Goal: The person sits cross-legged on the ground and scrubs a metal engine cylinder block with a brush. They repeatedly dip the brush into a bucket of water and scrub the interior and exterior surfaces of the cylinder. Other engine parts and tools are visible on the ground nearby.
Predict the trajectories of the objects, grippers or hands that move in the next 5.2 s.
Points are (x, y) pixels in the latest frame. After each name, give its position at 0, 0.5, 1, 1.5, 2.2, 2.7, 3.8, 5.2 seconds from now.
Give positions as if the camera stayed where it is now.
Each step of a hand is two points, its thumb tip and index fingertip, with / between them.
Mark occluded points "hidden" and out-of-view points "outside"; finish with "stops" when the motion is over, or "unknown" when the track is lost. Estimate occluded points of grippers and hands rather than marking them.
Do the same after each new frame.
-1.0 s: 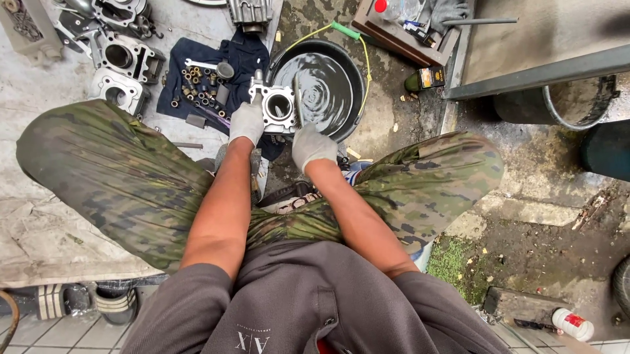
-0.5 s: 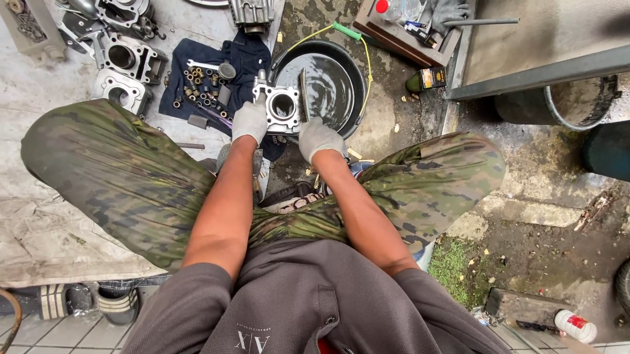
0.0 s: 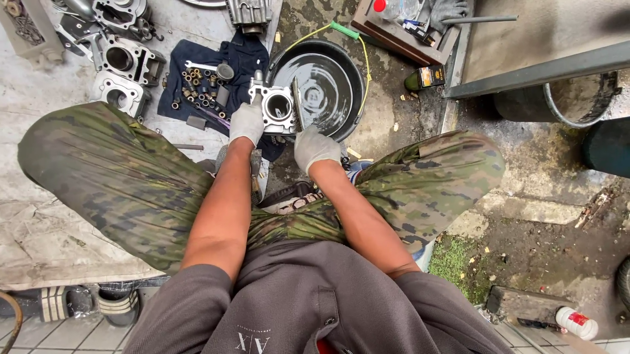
long-handled scrub brush: (297, 103) (301, 90) (300, 98) (299, 97) (299, 100) (300, 88) (316, 102) (295, 109)
right hand: (300, 134)/(310, 141) (306, 123)/(312, 128) (305, 131)/(308, 137) (304, 135)/(308, 137) (304, 138)/(308, 142) (303, 120)/(308, 127) (324, 122)/(328, 132) (301, 141)/(306, 149)

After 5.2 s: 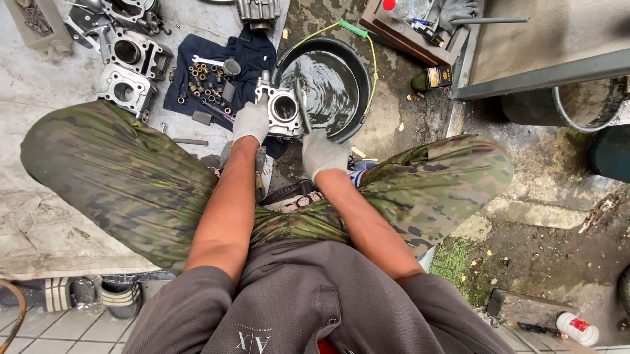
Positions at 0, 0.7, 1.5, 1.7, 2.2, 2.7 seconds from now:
long-handled scrub brush: (302, 107) (304, 101) (303, 110) (306, 88) (309, 100) (305, 110)
right hand: (307, 140)/(312, 148) (309, 134)/(315, 143) (307, 141)/(314, 149) (309, 118)/(315, 127) (310, 133)/(316, 141) (308, 141)/(313, 148)

